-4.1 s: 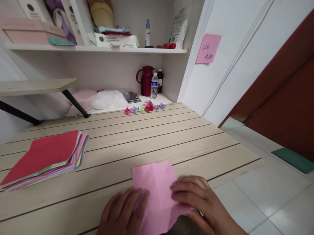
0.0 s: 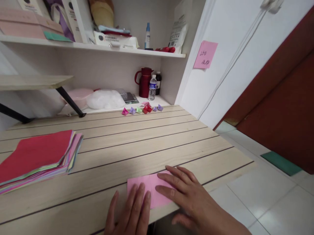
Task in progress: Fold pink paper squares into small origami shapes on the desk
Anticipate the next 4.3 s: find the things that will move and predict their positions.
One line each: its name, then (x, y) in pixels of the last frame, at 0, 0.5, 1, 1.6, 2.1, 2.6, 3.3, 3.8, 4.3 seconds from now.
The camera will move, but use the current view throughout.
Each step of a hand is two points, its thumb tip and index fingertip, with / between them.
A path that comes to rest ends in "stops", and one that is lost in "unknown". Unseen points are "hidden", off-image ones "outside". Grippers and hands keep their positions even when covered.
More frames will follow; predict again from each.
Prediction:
pink origami paper: (152, 190) (145, 197) (132, 165) (131, 165) (132, 165) (131, 165) (135, 213) (147, 213) (139, 188)
right hand: (172, 229)/(159, 191) (162, 196)/(157, 195) (144, 164)/(144, 164) (142, 157)/(145, 156) (149, 152)/(145, 143) (149, 179)/(141, 161) (162, 223)/(156, 218) (143, 185)/(152, 179) (121, 182)/(130, 171)

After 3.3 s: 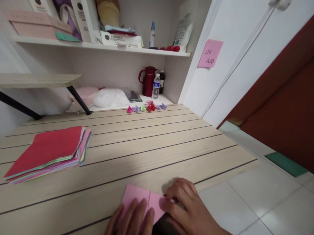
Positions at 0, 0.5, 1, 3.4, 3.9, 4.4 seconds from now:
pink origami paper: (143, 201) (156, 198) (146, 179) (149, 174) (151, 184) (146, 174)
right hand: (169, 210)/(163, 205) (152, 174)/(160, 170) (129, 173)/(137, 163) (151, 159)/(151, 166) (176, 218)/(159, 191) (155, 169)/(160, 170)

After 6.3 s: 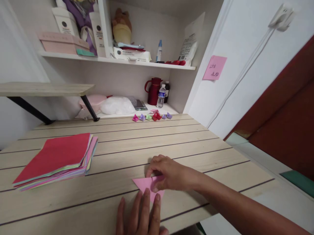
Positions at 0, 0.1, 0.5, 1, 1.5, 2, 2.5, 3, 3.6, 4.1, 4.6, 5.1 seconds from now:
pink origami paper: (149, 186) (149, 186) (151, 188) (145, 160) (153, 138) (150, 141) (150, 143) (152, 142) (151, 142) (150, 143) (157, 143) (154, 143)
right hand: (154, 193)/(150, 182) (154, 192)/(151, 182) (152, 187)/(147, 179) (143, 153)/(150, 154) (157, 128)/(161, 135) (153, 132)/(157, 139) (159, 130)/(152, 130) (159, 134)/(152, 130) (156, 140)/(150, 133) (156, 140)/(150, 137) (161, 129)/(158, 137) (160, 132)/(153, 132)

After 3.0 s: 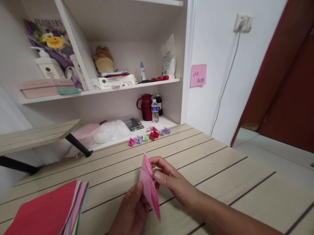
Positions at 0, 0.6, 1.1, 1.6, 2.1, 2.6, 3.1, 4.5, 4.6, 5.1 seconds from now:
pink origami paper: (149, 185) (148, 185) (147, 187) (156, 184) (152, 185) (152, 184) (157, 187) (157, 205) (157, 206) (156, 208)
left hand: (146, 184)/(149, 180) (144, 182)/(149, 175) (146, 184)/(147, 187) (147, 185)/(147, 199) (144, 183)/(145, 199) (145, 183)/(146, 194) (148, 184)/(148, 201) (143, 205)/(150, 192) (142, 211)/(152, 196) (148, 214)/(152, 196)
right hand: (154, 176)/(147, 168) (151, 187)/(145, 171) (152, 185)/(145, 178) (156, 165)/(156, 175) (154, 171)/(149, 169) (153, 180)/(149, 169) (157, 192)/(152, 184) (158, 195)/(156, 193) (159, 197)/(156, 195) (168, 211)/(155, 199)

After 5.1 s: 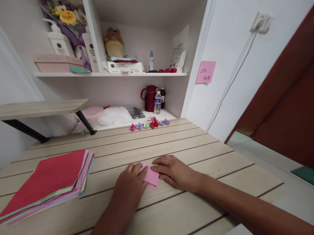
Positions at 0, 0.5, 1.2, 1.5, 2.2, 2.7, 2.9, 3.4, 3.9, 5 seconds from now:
left hand: (143, 180)/(148, 168) (131, 173)/(137, 169) (146, 185)/(149, 178) (144, 179)/(149, 178) (146, 177)/(150, 177) (145, 173)/(144, 180) (144, 172)/(143, 178) (141, 174)/(141, 178) (139, 176)/(150, 173) (133, 193)/(147, 180)
right hand: (160, 179)/(150, 170) (161, 194)/(149, 174) (156, 178)/(153, 175) (158, 182)/(152, 174) (158, 183)/(153, 174) (150, 176)/(153, 173) (150, 175)/(154, 172) (149, 173)/(151, 169) (150, 174)/(148, 164) (148, 170)/(146, 163)

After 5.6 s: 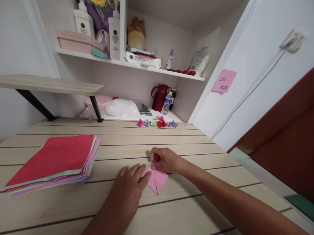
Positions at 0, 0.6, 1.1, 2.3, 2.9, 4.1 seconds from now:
pink origami paper: (156, 178) (145, 160) (129, 152) (157, 193) (154, 194) (154, 184)
left hand: (136, 184)/(150, 176) (139, 164)/(127, 147) (134, 157)/(134, 154) (142, 200)/(153, 192) (141, 198)/(145, 193) (144, 187)/(142, 190)
right hand: (154, 169)/(151, 164) (151, 156)/(158, 156) (138, 151)/(144, 155) (169, 196)/(159, 191) (165, 195)/(162, 194) (162, 186)/(158, 173)

